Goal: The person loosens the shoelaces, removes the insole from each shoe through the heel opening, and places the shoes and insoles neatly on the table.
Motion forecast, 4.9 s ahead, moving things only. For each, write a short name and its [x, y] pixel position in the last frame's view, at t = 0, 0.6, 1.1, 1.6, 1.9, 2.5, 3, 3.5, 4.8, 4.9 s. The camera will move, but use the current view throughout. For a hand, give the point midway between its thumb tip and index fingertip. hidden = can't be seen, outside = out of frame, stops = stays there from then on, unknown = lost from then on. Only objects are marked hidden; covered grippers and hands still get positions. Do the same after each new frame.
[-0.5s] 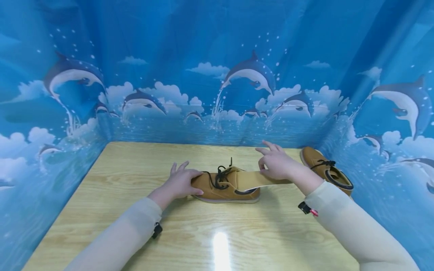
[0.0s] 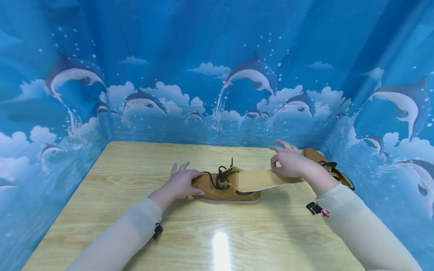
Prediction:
tan insole: [266, 178] [274, 173] [285, 166] [283, 165] [280, 169] [278, 174] [274, 174] [274, 174] [272, 170] [272, 170]
right hand: [272, 172] [284, 167] [292, 163] [290, 162] [290, 165] [285, 170] [283, 173] [284, 172] [269, 168] [266, 169]

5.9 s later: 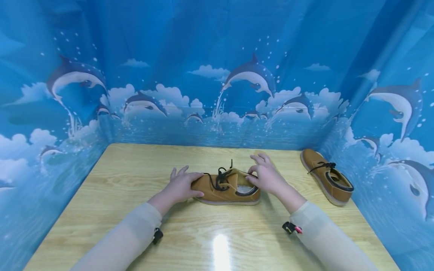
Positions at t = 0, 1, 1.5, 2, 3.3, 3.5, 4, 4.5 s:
tan shoe with black laces: [226, 188] [222, 189] [217, 189] [217, 188] [200, 187] [199, 187] [195, 186] [188, 186]
right hand: [247, 178] [244, 180] [239, 181] [239, 181] [219, 186] [217, 187] [211, 189] [202, 192]

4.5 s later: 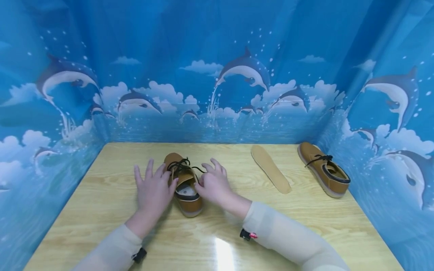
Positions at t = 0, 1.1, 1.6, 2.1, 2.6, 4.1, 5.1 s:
tan shoe with black laces: [184, 184] [174, 183] [164, 184] [150, 182] [134, 180] [115, 176] [114, 171]
left hand: [173, 176] [162, 172] [150, 170] [134, 168] [116, 167] [95, 164] [108, 169]
right hand: [198, 189] [215, 178] [229, 172] [239, 171] [246, 169] [266, 162] [270, 161]

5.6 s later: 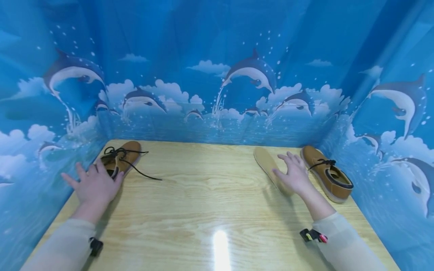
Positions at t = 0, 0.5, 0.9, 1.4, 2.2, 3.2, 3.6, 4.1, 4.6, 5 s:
tan shoe with black laces: [119, 166] [116, 162] [114, 161] [110, 167] stops
left hand: [109, 166] [106, 161] [104, 160] [118, 158] [165, 159] [216, 177] [232, 182] [241, 188] [248, 191] [251, 191]

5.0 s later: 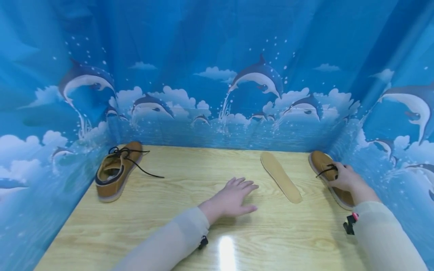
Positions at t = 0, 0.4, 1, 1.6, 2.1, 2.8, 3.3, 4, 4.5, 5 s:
tan shoe with black laces: [334, 180] [334, 180] [332, 183] [326, 179] [311, 175] [291, 176] [280, 177] [264, 184] [255, 188] [245, 193]
right hand: [330, 173] [331, 173] [330, 175] [322, 172] [308, 171] [288, 172] [277, 175] [261, 184] [256, 189] [246, 195]

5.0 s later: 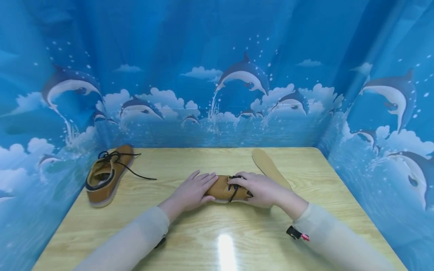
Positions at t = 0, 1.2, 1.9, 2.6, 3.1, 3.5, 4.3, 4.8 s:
tan shoe with black laces: [235, 190] [221, 196] stops
left hand: [217, 187] [200, 197] stops
right hand: [237, 191] [221, 198] [222, 197] [231, 195] [230, 195] [227, 195] [217, 183] [210, 185]

